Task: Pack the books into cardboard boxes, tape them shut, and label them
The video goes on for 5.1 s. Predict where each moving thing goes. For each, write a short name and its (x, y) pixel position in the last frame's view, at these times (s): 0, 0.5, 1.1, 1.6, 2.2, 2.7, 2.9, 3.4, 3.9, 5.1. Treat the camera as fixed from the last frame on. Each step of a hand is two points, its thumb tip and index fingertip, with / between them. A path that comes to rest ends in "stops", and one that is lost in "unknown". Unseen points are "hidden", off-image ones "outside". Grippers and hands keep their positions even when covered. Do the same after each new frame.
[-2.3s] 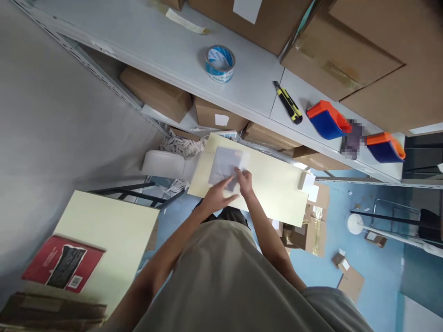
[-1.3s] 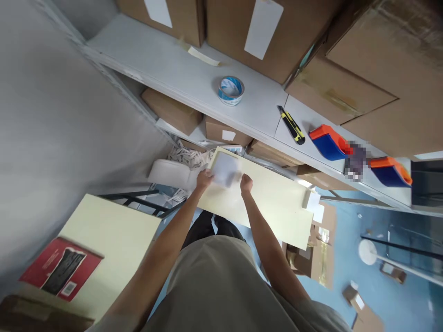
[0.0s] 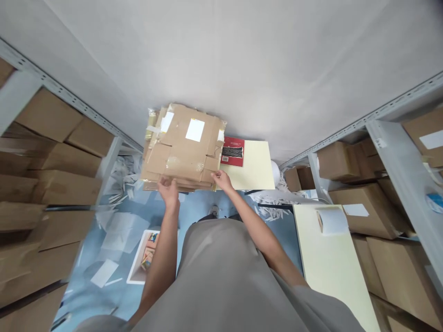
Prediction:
cardboard box with white labels: (186, 146) (182, 141) (303, 142) (421, 265) outside outside outside outside outside outside
left hand: (177, 179)/(167, 176) (176, 164)/(175, 169) (243, 164)/(238, 162) (344, 231)/(335, 223) (380, 262)/(374, 252) (378, 270)/(376, 268) (380, 273)/(367, 263) (430, 301)/(410, 290) (406, 291)/(390, 277) (396, 296)/(401, 292)
right hand: (212, 174)/(215, 173) (209, 165)/(214, 164) (307, 202)/(313, 198) (369, 298)/(362, 287) outside outside outside outside outside outside

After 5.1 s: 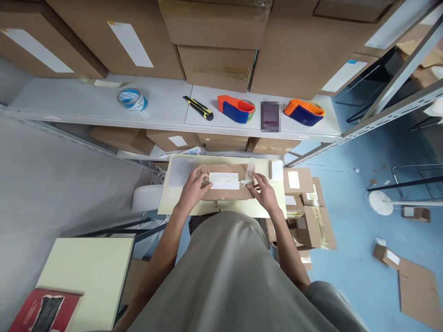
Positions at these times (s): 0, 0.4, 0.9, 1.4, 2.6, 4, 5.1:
red-orange and blue tape dispenser: (236, 109) (236, 109) (236, 109) (232, 119) (227, 203) (226, 195) (203, 176)
left hand: (212, 185)/(209, 178) (209, 180)/(210, 180) (211, 141)/(214, 140) (217, 160)/(218, 154) (202, 224)/(205, 215) (183, 187)/(186, 191) (203, 181)/(205, 181)
right hand: (249, 186)/(251, 173) (250, 181)/(249, 178) (241, 127)/(242, 116) (227, 131)/(232, 128) (229, 216)/(228, 210) (218, 203)/(233, 200) (190, 179)/(209, 177)

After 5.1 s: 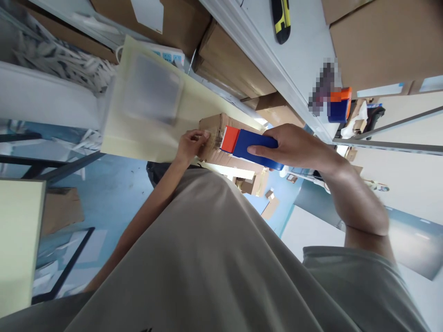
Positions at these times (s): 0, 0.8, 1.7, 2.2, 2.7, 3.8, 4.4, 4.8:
cardboard box with white labels: (228, 145) (242, 152) (246, 151) (242, 153) (243, 152) (257, 159) (257, 159) (245, 151)
red-orange and blue tape dispenser: (251, 148) (260, 154) (270, 159) (273, 161) (281, 167) (307, 85) (309, 55) (309, 55)
left hand: (210, 135)/(203, 132) (226, 157)/(227, 141) (228, 154)/(224, 140) (228, 157)/(222, 140) (230, 150)/(222, 139) (318, 128)/(318, 130) (236, 128)/(230, 123) (228, 144)/(218, 145)
right hand: (247, 153)/(269, 159) (262, 162)/(277, 165) unknown

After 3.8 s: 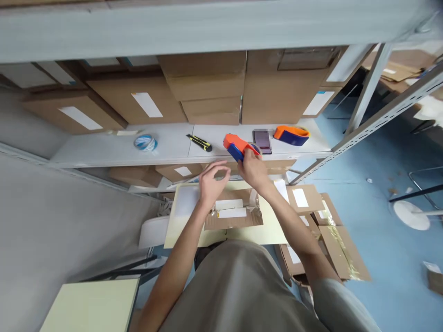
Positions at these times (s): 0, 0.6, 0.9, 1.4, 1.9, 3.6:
red-orange and blue tape dispenser: (239, 148) (228, 141) stops
left hand: (227, 171)/(229, 171) (199, 197)/(202, 196) (216, 209)/(214, 213) (209, 214)/(211, 211) unknown
right hand: (241, 160)/(242, 153) (251, 184)/(255, 171) (252, 204)/(257, 204) (261, 210)/(258, 209) (264, 219)/(261, 218) (261, 202)/(265, 202)

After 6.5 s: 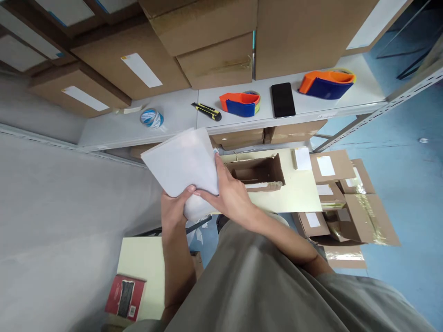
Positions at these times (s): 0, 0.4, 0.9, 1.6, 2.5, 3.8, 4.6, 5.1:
books wrapped in white foam: (184, 169) (231, 178) (258, 156) (239, 180) (249, 177) hidden hidden hidden
cardboard box with white labels: (255, 172) (255, 172) (243, 174) (251, 180) (251, 178) stops
left hand: (196, 183)/(184, 176) (230, 185)/(222, 177) (231, 181)/(235, 174) (236, 200)/(235, 200) (239, 202)/(238, 193) (234, 179)/(232, 171) (228, 171)/(226, 172) (209, 175)/(210, 173)
right hand: (193, 191)/(212, 153) (252, 181)/(258, 156) (272, 166)/(275, 148) (248, 181)/(244, 175) (255, 176)/(255, 171) (270, 173)/(266, 167) stops

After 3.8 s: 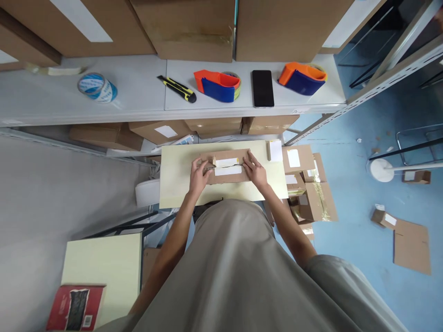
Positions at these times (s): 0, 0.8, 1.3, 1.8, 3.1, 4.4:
red-orange and blue tape dispenser: (217, 86) (217, 86) (217, 86) (217, 86) (216, 85) (218, 194)
left hand: (210, 171)/(207, 162) (203, 162)/(201, 164) (182, 167)/(183, 165) (207, 165)/(206, 169) (222, 150)/(224, 141) (204, 190)/(204, 187)
right hand: (246, 165)/(243, 159) (245, 166)/(242, 160) (246, 166)/(244, 160) (245, 166)/(243, 160) (218, 97)/(220, 90) (223, 209)/(228, 201)

